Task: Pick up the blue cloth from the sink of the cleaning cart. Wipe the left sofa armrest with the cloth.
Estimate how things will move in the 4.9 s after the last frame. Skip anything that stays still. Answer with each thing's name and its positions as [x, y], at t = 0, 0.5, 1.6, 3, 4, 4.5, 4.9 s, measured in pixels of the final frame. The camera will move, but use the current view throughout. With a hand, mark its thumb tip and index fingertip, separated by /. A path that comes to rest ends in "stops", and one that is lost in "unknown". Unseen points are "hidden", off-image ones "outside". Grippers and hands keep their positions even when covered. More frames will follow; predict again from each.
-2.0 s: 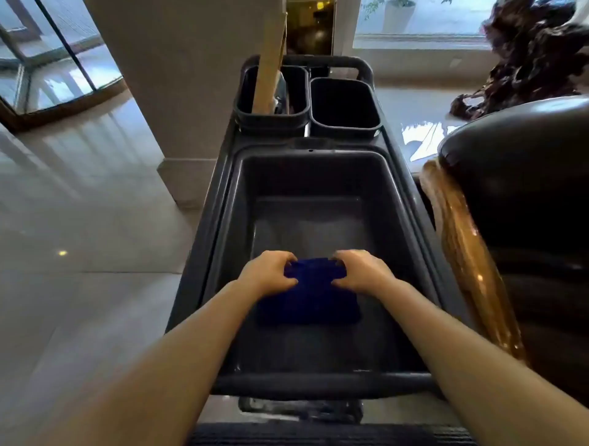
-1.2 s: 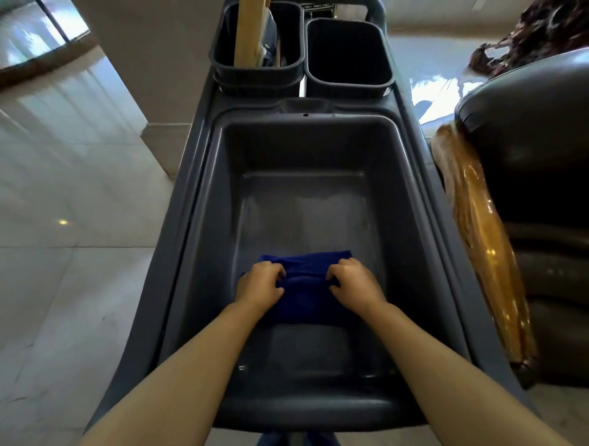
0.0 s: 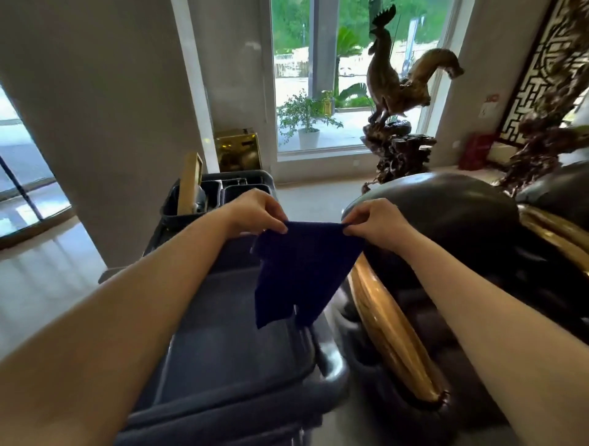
blue cloth: [301, 269] [485, 299] [452, 305] [388, 295] [363, 262] stops
left hand: [285, 232]/[286, 228] [433, 247]/[441, 244] [430, 301]/[437, 297] [380, 288]/[372, 276] [354, 250]/[347, 241] [358, 255]/[352, 244] [354, 258]/[351, 250]
right hand: [344, 234]/[340, 228] [499, 243]/[495, 240] [458, 297]/[460, 292] [383, 288]/[383, 275] [356, 248]/[359, 237] [362, 255]/[359, 244] [364, 255]/[360, 249]

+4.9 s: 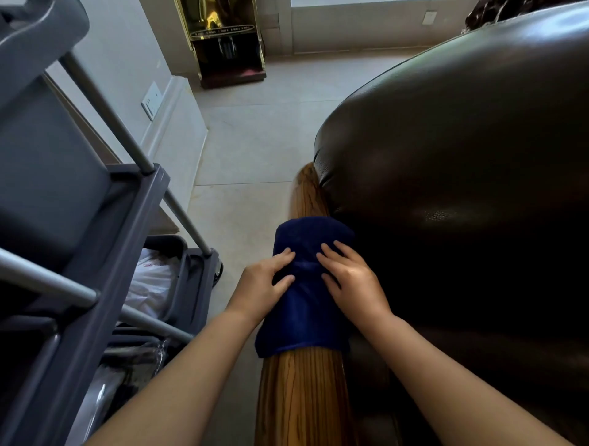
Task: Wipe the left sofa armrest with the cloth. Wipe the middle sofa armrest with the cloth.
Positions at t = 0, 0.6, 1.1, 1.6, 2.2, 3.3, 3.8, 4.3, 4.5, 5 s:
blue cloth: [307, 290] [302, 381] hidden hidden hidden hidden hidden outside outside outside
left hand: [293, 275]/[294, 246] [273, 356]/[287, 344] unknown
right hand: [324, 271]/[319, 248] [326, 345]/[314, 337] unknown

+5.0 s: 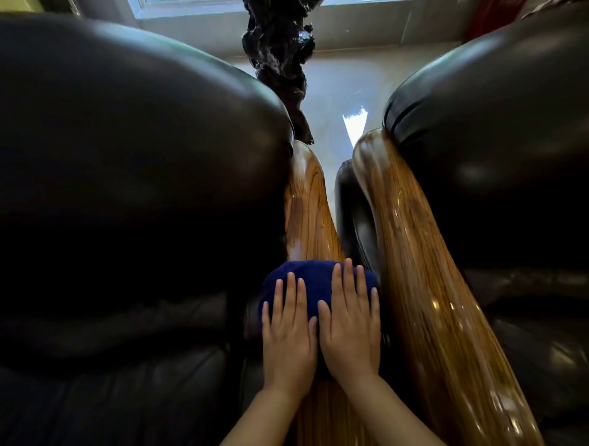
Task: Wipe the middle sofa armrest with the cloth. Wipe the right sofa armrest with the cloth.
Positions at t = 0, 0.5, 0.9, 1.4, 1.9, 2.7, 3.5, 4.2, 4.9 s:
blue cloth: [315, 311] [313, 245] [308, 217] [311, 220] [314, 247] [416, 220] hidden hidden hidden
left hand: [310, 315]/[295, 279] [309, 242]/[296, 213] [304, 207]/[296, 182] [303, 215]/[298, 185] [294, 238]/[304, 217] [366, 195]/[368, 165] unknown
right hand: [325, 300]/[342, 266] [317, 234]/[331, 207] [311, 200]/[318, 180] [314, 214]/[318, 188] [331, 231]/[323, 216] [472, 175]/[450, 166] unknown

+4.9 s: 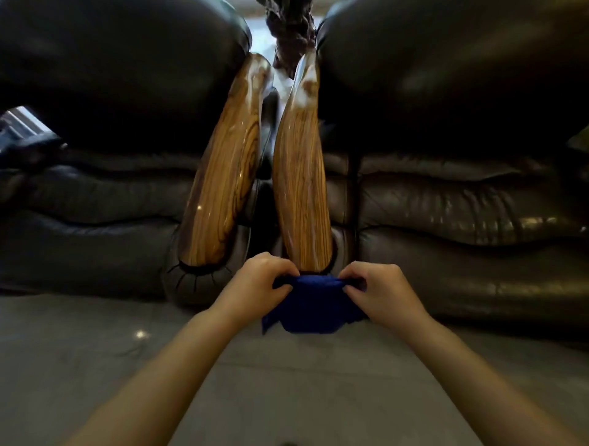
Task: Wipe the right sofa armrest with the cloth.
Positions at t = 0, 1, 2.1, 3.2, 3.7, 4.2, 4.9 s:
blue cloth: [312, 303] [312, 300] [309, 258] [306, 228] [300, 167] [301, 139] [300, 131]
left hand: [291, 284]/[304, 274] [291, 282]/[296, 274] [301, 241]/[296, 220] [299, 211]/[297, 190] [296, 164]/[294, 140] [298, 133]/[296, 111] [298, 119]/[297, 99]
right hand: [342, 287]/[332, 279] [333, 281]/[327, 277] [324, 241]/[341, 228] [306, 219]/[314, 199] [299, 172]/[307, 149] [301, 139]/[308, 123] [301, 123]/[309, 109]

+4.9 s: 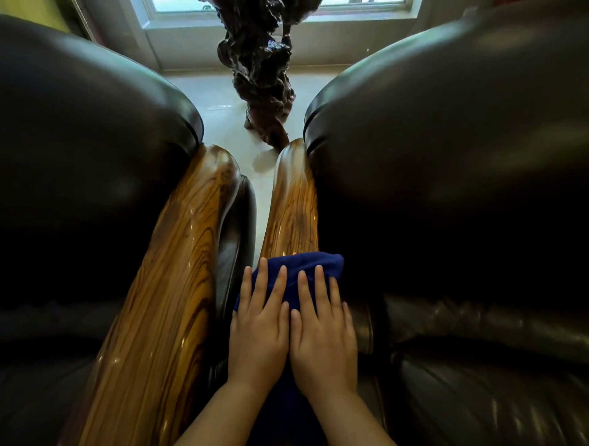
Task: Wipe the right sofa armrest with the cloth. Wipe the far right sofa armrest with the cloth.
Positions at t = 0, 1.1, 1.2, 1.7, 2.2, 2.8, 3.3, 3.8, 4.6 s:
blue cloth: [292, 336] [294, 290] [293, 297] [303, 311] hidden hidden hidden hidden outside
left hand: [286, 303]/[281, 265] [281, 271]/[277, 233] [274, 282]/[274, 249] [277, 266]/[285, 263] unknown
right hand: [293, 311]/[304, 274] [312, 262]/[309, 244] [311, 269]/[307, 257] [338, 269]/[327, 261] unknown

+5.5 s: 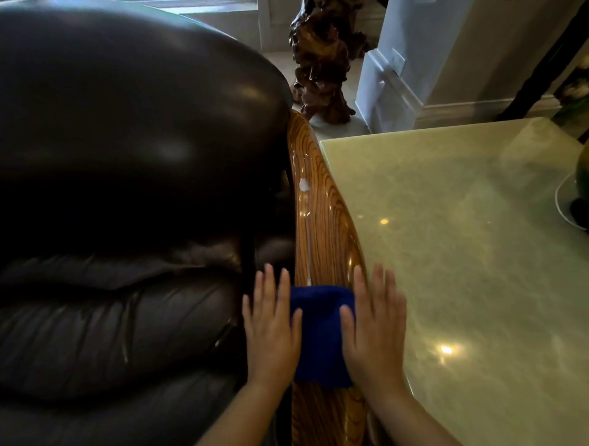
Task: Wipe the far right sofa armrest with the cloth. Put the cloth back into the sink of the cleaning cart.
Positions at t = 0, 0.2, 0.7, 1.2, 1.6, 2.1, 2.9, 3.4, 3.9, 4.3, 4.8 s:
blue cloth: [319, 335] [326, 328] [320, 244] [312, 180] [310, 172] [308, 156] [314, 170] [321, 187] outside hidden hidden
left hand: [297, 308]/[282, 268] [315, 310]/[297, 277] [313, 221]/[299, 197] [310, 160]/[297, 135] [306, 178]/[303, 152] [309, 155]/[310, 128] [307, 162]/[311, 143] [310, 176]/[311, 166] outside unknown
right hand: [346, 304]/[361, 266] [337, 302]/[359, 273] [327, 219]/[346, 197] [317, 157]/[332, 138] [320, 167]/[329, 149] [315, 150]/[320, 134] [321, 164]/[321, 155] [331, 169]/[327, 166] outside unknown

